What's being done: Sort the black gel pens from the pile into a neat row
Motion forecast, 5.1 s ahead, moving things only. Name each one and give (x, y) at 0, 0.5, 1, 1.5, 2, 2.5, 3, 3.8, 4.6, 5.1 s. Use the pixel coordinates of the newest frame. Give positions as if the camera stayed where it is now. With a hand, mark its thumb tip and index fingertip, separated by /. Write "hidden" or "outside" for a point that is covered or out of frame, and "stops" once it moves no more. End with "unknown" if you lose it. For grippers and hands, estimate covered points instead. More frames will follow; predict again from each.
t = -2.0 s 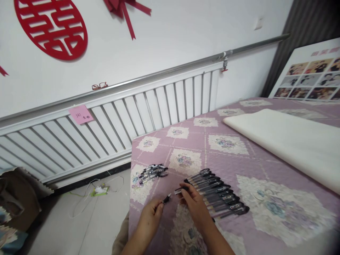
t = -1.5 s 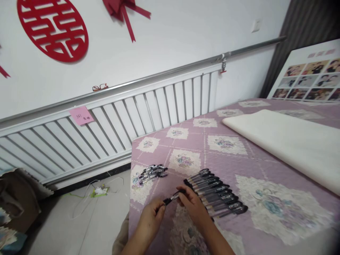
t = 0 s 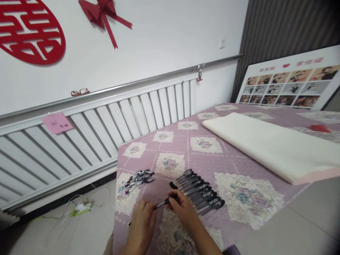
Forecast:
black gel pen: (160, 205) (185, 197) (199, 197) (197, 196) hidden hidden hidden hidden hidden hidden
black gel pen: (139, 216) (139, 216) (139, 216) (139, 216) (139, 216) (139, 216) (141, 214) (145, 212) stops
left hand: (154, 210)/(157, 205) (176, 204)/(179, 204) (193, 200)/(193, 200) (192, 200)/(192, 199) (143, 190)/(147, 188) (138, 188)/(140, 188) (151, 201)/(154, 200) (142, 214)/(145, 212) (142, 213)/(146, 212) (144, 214)/(148, 212)
right hand: (168, 196)/(168, 194) (198, 186)/(199, 181) (222, 183)/(219, 182) (217, 182)/(215, 181) (195, 184)/(194, 183) (164, 194)/(163, 195) (156, 198)/(154, 203) (159, 197)/(158, 198) (159, 204)/(157, 204) (158, 206)/(156, 207)

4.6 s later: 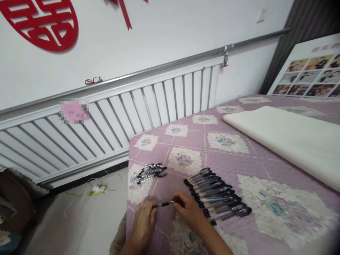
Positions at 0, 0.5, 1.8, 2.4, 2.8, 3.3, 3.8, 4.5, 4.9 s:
black gel pen: (158, 206) (158, 207) (159, 208) (159, 208) (159, 208) (158, 208) (153, 194) (158, 178) (159, 184)
left hand: (155, 208)/(159, 207) (157, 209)/(161, 208) (157, 210)/(161, 209) (157, 210)/(161, 208) (157, 209)/(161, 209) (157, 209)/(161, 209) (155, 194)/(157, 188) (162, 178)/(163, 176) (166, 186)/(163, 187)
right hand: (174, 203)/(172, 202) (173, 205)/(170, 205) (170, 206)/(170, 209) (170, 206)/(170, 208) (170, 207)/(170, 209) (170, 205)/(170, 209) (172, 202)/(170, 202) (174, 204)/(171, 205) (175, 199)/(173, 200)

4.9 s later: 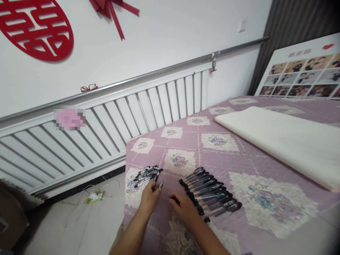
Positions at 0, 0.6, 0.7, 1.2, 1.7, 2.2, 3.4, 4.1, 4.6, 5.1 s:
black gel pen: (155, 186) (158, 201) (158, 203) (156, 207) (159, 206) (160, 207) (166, 198) (197, 184) (208, 193) (210, 198)
clear and black pen cap: (160, 186) (165, 197) (166, 198) (176, 193) (173, 197) (169, 202) (175, 193) hidden hidden hidden
left hand: (162, 187)/(159, 188) (165, 194)/(165, 198) (161, 194)/(164, 198) (159, 205)/(160, 215) (160, 207)/(161, 215) (161, 208)/(165, 210) (167, 200)/(171, 199) (197, 178)/(196, 178) (195, 185)/(196, 183) (194, 204)/(196, 203)
right hand: (171, 199)/(168, 200) (168, 201)/(162, 196) (169, 199)/(165, 196) (177, 189)/(176, 189) (175, 191)/(174, 192) (171, 199)/(168, 198) (180, 192)/(177, 189) (235, 186)/(232, 185) (232, 192)/(228, 189) (230, 197)/(226, 192)

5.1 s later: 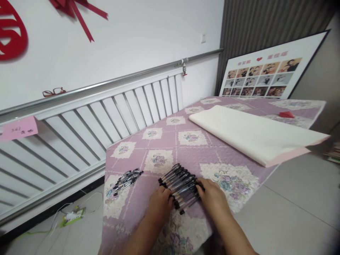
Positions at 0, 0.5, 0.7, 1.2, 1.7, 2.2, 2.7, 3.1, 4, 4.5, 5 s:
left hand: (171, 198)/(173, 196) (172, 199)/(175, 198) (173, 201)/(175, 200) (171, 197)/(173, 197) (170, 197)/(173, 196) (148, 211)/(152, 209) (130, 231)/(136, 222) (130, 229)/(136, 222) (125, 232)/(133, 224) (115, 212)/(122, 205) (116, 191)/(118, 190)
right hand: (199, 185)/(196, 181) (199, 183)/(196, 180) (199, 184)/(195, 180) (199, 182)/(196, 179) (198, 182)/(195, 180) (194, 181)/(192, 179) (173, 185)/(172, 182) (158, 182)/(160, 174) (140, 204)/(140, 198) stops

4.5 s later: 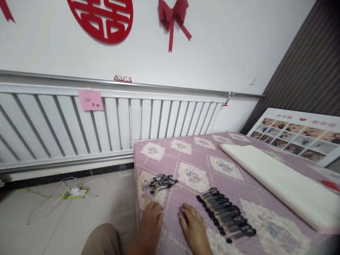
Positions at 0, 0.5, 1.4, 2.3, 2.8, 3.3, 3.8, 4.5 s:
black gel pen: hidden (161, 187) (165, 193) (165, 192) (166, 205) stops
left hand: (158, 214)/(163, 210) (153, 192)/(154, 192) (156, 197)/(158, 199) (153, 193)/(156, 195) (154, 200)/(156, 202) (154, 200)/(157, 203) (154, 201)/(157, 204) (152, 202)/(155, 202)
right hand: (182, 215)/(179, 210) (180, 214)/(179, 211) (179, 213)/(179, 210) (177, 194)/(177, 195) (185, 212)/(187, 210) (181, 213)/(182, 213) (177, 214)/(179, 213) (176, 210)/(177, 221)

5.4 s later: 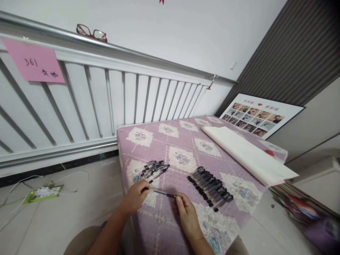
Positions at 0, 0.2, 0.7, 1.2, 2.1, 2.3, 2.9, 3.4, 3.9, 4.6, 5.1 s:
black gel pen: (163, 193) (162, 193) (162, 194) (161, 193) (162, 193) (161, 193) (162, 198) (160, 195) (161, 190) (157, 172) (157, 170)
left hand: (147, 190)/(150, 190) (147, 190)/(150, 190) (147, 190)/(150, 190) (147, 190)/(150, 189) (147, 190)/(150, 189) (147, 190)/(150, 189) (157, 200)/(158, 200) (155, 195)/(155, 196) (158, 191)/(159, 193) (150, 174)/(152, 173) (149, 172)/(151, 172)
right hand: (175, 196)/(174, 198) (174, 197)/(173, 199) (174, 196)/(174, 202) (174, 197)/(173, 198) (173, 197)/(173, 199) (173, 197)/(173, 204) (174, 196)/(173, 199) (179, 195)/(176, 192) (178, 195)/(176, 192) (169, 175)/(167, 169) (166, 172)/(163, 169)

